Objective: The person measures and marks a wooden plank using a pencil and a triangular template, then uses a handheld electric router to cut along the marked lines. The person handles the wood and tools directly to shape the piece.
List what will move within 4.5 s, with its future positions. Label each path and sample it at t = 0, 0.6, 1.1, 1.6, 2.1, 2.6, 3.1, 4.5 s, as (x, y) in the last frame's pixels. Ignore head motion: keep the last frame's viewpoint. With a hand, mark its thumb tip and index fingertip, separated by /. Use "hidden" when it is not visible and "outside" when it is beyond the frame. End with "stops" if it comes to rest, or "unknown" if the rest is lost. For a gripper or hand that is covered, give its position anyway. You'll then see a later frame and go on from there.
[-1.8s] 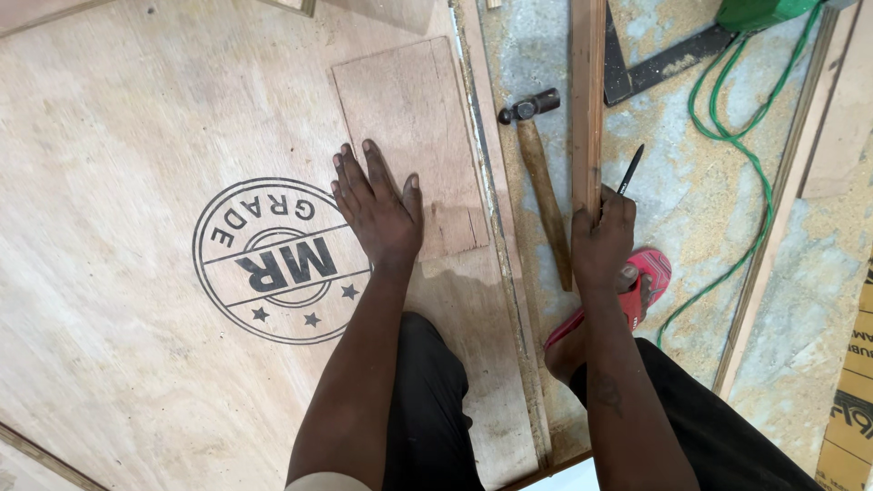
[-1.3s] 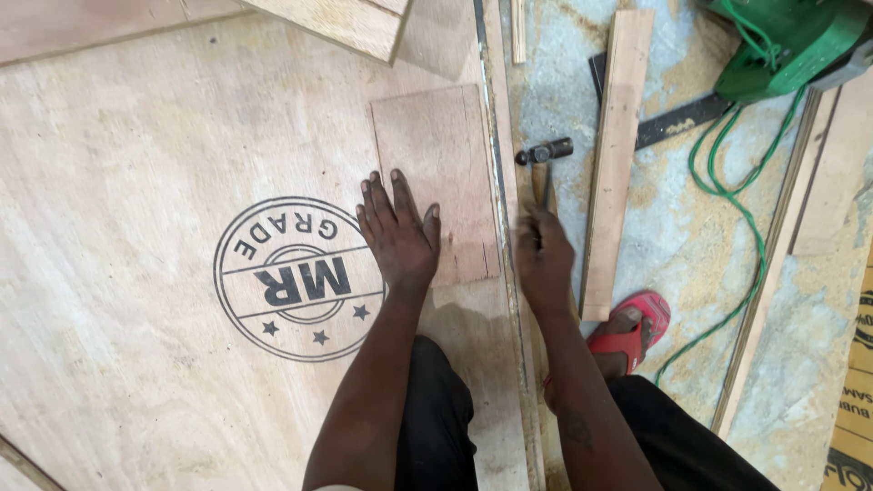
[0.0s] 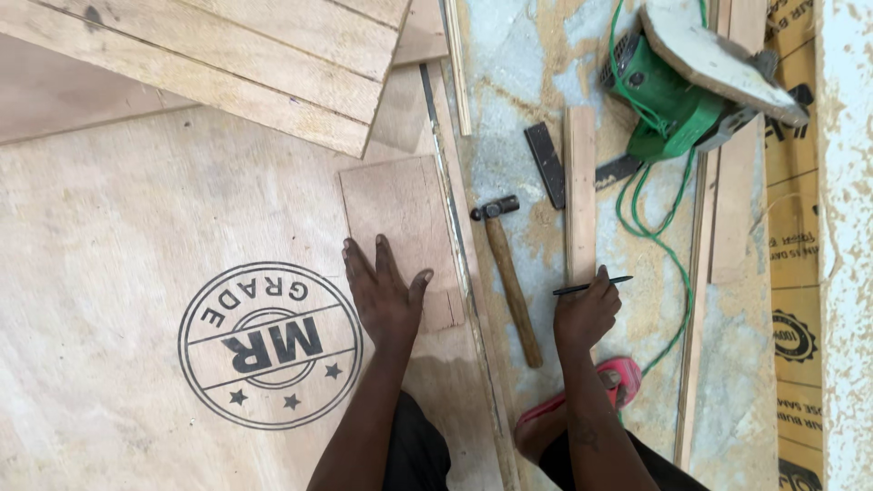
black pencil: (592, 285) (471, 310) (473, 308) (522, 208) outside outside hidden outside
left hand: (432, 271)/(377, 238) (428, 260)/(379, 232) (429, 260)/(382, 232) (423, 205)/(400, 173) (423, 202)/(405, 178) (426, 203)/(407, 178) (416, 207)/(404, 178) (430, 459)/(426, 421)
right hand: (562, 289)/(600, 268) (463, 302)/(468, 290) (461, 299)/(466, 291) (518, 206)/(515, 191) outside outside outside outside

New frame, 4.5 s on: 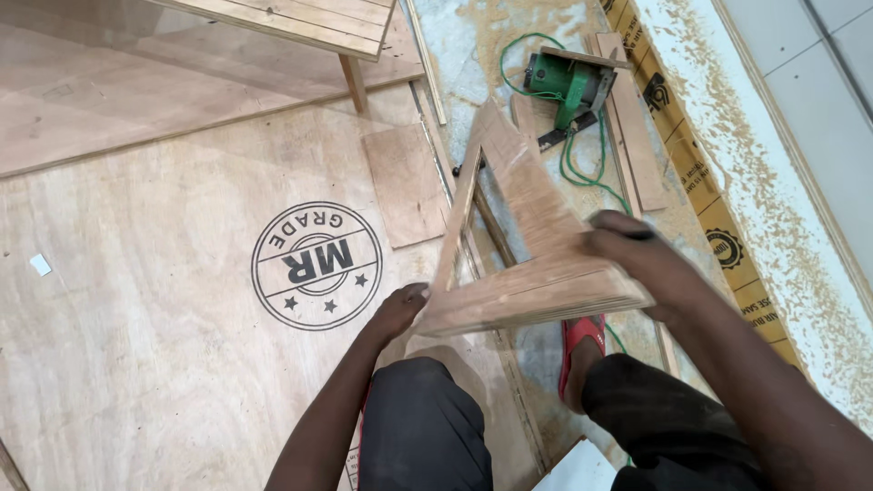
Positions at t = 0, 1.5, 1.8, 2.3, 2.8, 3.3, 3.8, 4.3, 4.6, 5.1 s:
black pencil: (628, 233) (397, 340) (378, 351) (460, 241) (457, 246) (495, 281) (481, 296) (505, 311) stops
small rectangular plywood piece: (406, 185) (406, 185) (406, 185) (406, 185) (419, 207) (442, 235) (441, 242) (448, 246) (447, 245) (454, 234)
white triangular template: (511, 239) (293, 306) (302, 289) (323, 266) (354, 263) (410, 244) (422, 238) (443, 238) (446, 232) (453, 210)
left hand: (429, 292)/(426, 285) (205, 442)/(204, 443) (211, 428)/(204, 428) (394, 370)/(363, 323) (418, 383)/(395, 340) (456, 360)/(442, 312) (426, 279)/(412, 249) (427, 277)/(416, 258) (388, 269)/(364, 229) (386, 241)/(367, 205)
right hand: (577, 245)/(580, 249) (377, 346)/(392, 319) (367, 358)/(370, 335) (435, 242)/(464, 214) (431, 263)/(460, 225) (486, 275)/(487, 267) (468, 290)/(479, 287) (493, 299)/(502, 295) (487, 300)/(499, 294) (490, 296)/(497, 285)

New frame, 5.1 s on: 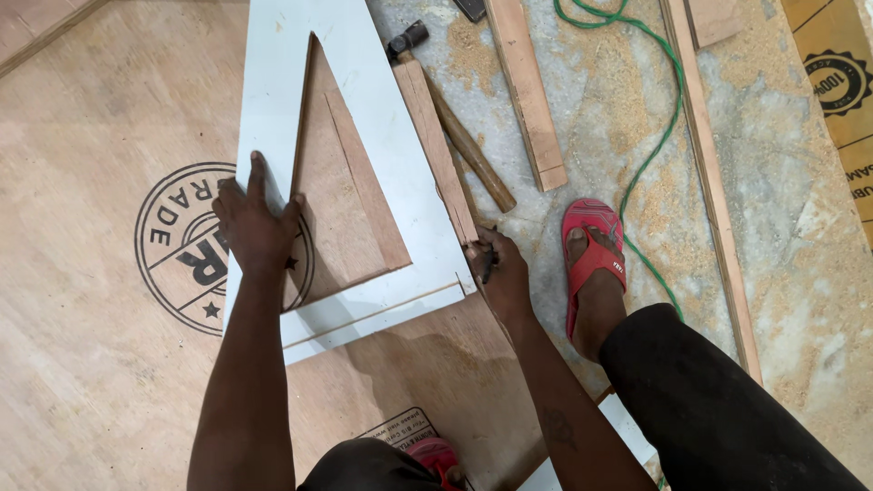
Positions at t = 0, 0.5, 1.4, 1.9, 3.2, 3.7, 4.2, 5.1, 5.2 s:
black pencil: (488, 261) (482, 243) (439, 210) (440, 208) (463, 213) (485, 302) (487, 277) (487, 298) (490, 298)
white triangular template: (348, 170) (341, 161) (328, 166) (326, 168) (328, 171) (330, 169) (322, 157) (343, 168) (341, 169)
left hand: (304, 203)/(256, 158) (412, 196)/(379, 143) (397, 223)/(370, 173) (395, 224)/(369, 175) (401, 235)/(371, 176) (407, 220)/(372, 150) (377, 218)/(360, 159) (395, 274)/(383, 180) (398, 275)/(384, 182)
right hand: (468, 249)/(477, 227) (460, 237)/(473, 210) (425, 208)/(438, 176) (425, 208)/(434, 175) (455, 186)/(445, 183) (466, 284)/(473, 271) (467, 258)/(468, 261) (473, 281)/(473, 279) (476, 280)/(475, 279)

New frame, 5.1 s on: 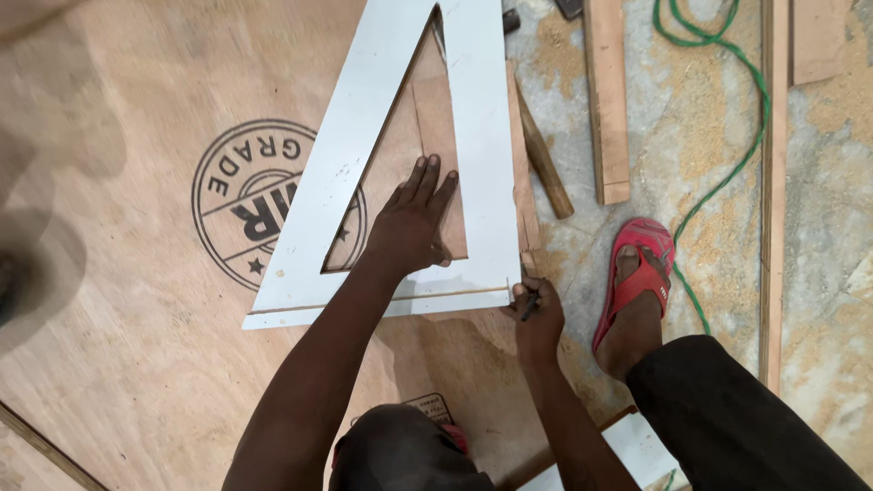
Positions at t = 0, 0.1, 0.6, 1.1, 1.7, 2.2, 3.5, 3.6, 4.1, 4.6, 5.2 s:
black pencil: (529, 303) (532, 303) (534, 305) (538, 301) (458, 332) (539, 309) (525, 307) (525, 307) (521, 278) stops
white triangular template: (412, 150) (410, 150) (411, 158) (410, 162) (323, 214) (223, 255) (419, 175) (423, 173) (427, 136) (420, 143) (419, 135)
left hand: (448, 265)/(454, 170) (449, 266)/(454, 172) (443, 279)/(451, 174) (448, 281)/(451, 172) (343, 359)/(308, 280) (112, 323)/(70, 274) (457, 229)/(464, 197) (460, 219)/(460, 164) (474, 269)/(484, 176) (467, 258)/(476, 168) (454, 132)/(435, 62)
right hand: (518, 284)/(516, 282) (522, 284)/(519, 282) (520, 288)/(518, 284) (523, 282)/(521, 279) (405, 328)/(397, 305) (489, 297)/(480, 265) (512, 287)/(520, 288) (514, 286)/(525, 285) (514, 257)/(520, 261) (513, 259)/(518, 258) (510, 254)/(527, 253)

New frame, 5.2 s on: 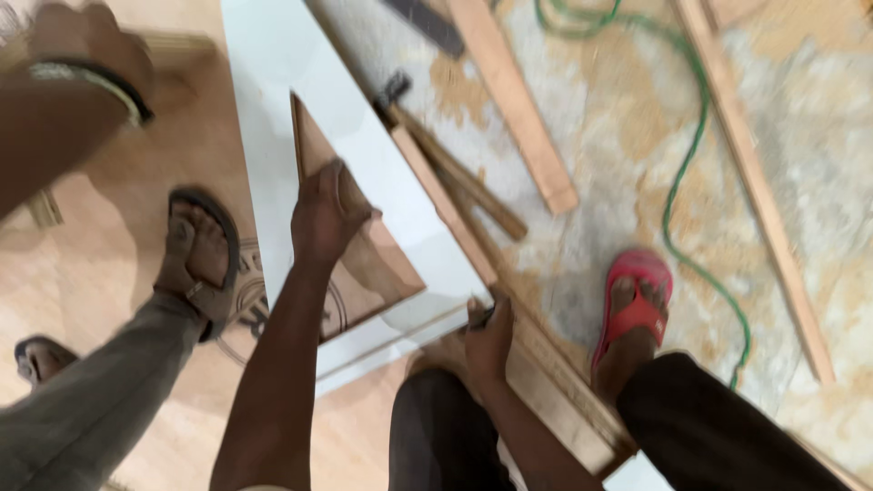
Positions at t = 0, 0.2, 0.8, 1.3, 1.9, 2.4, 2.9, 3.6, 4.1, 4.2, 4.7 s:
black pencil: (483, 315) (481, 312) (480, 315) (477, 278) (477, 271) (470, 271) (444, 270) (442, 272) (441, 272) (441, 273) (449, 274)
small rectangular plywood piece: (409, 225) (404, 224) (407, 220) (410, 215) (416, 208) stops
left hand: (378, 209)/(337, 158) (388, 218)/(338, 163) (378, 186)/(340, 162) (412, 258)/(350, 215) (428, 265)/(373, 211) (428, 265)/(373, 211) (429, 267)/(374, 212) (429, 267)/(372, 212) (426, 269)/(373, 217) (425, 267)/(371, 214) (451, 282)/(414, 200)
right hand: (470, 298)/(491, 286) (468, 296)/(489, 288) (468, 299)/(485, 288) (466, 269)/(492, 240) (476, 266)/(484, 234) (469, 269)/(476, 233) (450, 265)/(445, 239) stops

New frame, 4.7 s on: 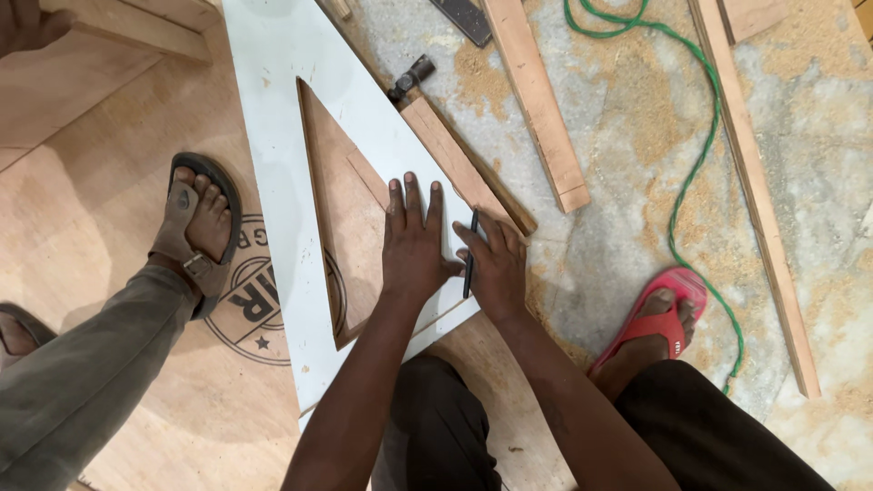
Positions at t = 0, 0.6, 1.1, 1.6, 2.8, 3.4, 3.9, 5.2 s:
black pencil: (471, 254) (525, 230) (515, 230) (487, 213) hidden (628, 187) hidden hidden
small rectangular plywood piece: (434, 198) (438, 195) (424, 199) (418, 201) stops
white triangular template: (357, 218) (368, 217) (352, 217) (348, 217) (341, 203) (337, 204) (329, 218) (359, 241)
green handheld electric saw: hidden hidden hidden hidden outside outside (626, 150) (559, 265)
left hand: (463, 269)/(434, 182) (469, 276)/(433, 184) (455, 281)/(422, 188) (457, 280)/(420, 185) (459, 268)/(402, 183) (454, 267)/(402, 180) (448, 275)/(402, 181) (428, 222)/(407, 166)
right hand: (461, 253)/(457, 227) (497, 218)/(498, 193) (485, 225)/(482, 200) (460, 215)/(471, 178) outside outside (698, 190)/(701, 160) (592, 321)/(587, 295)

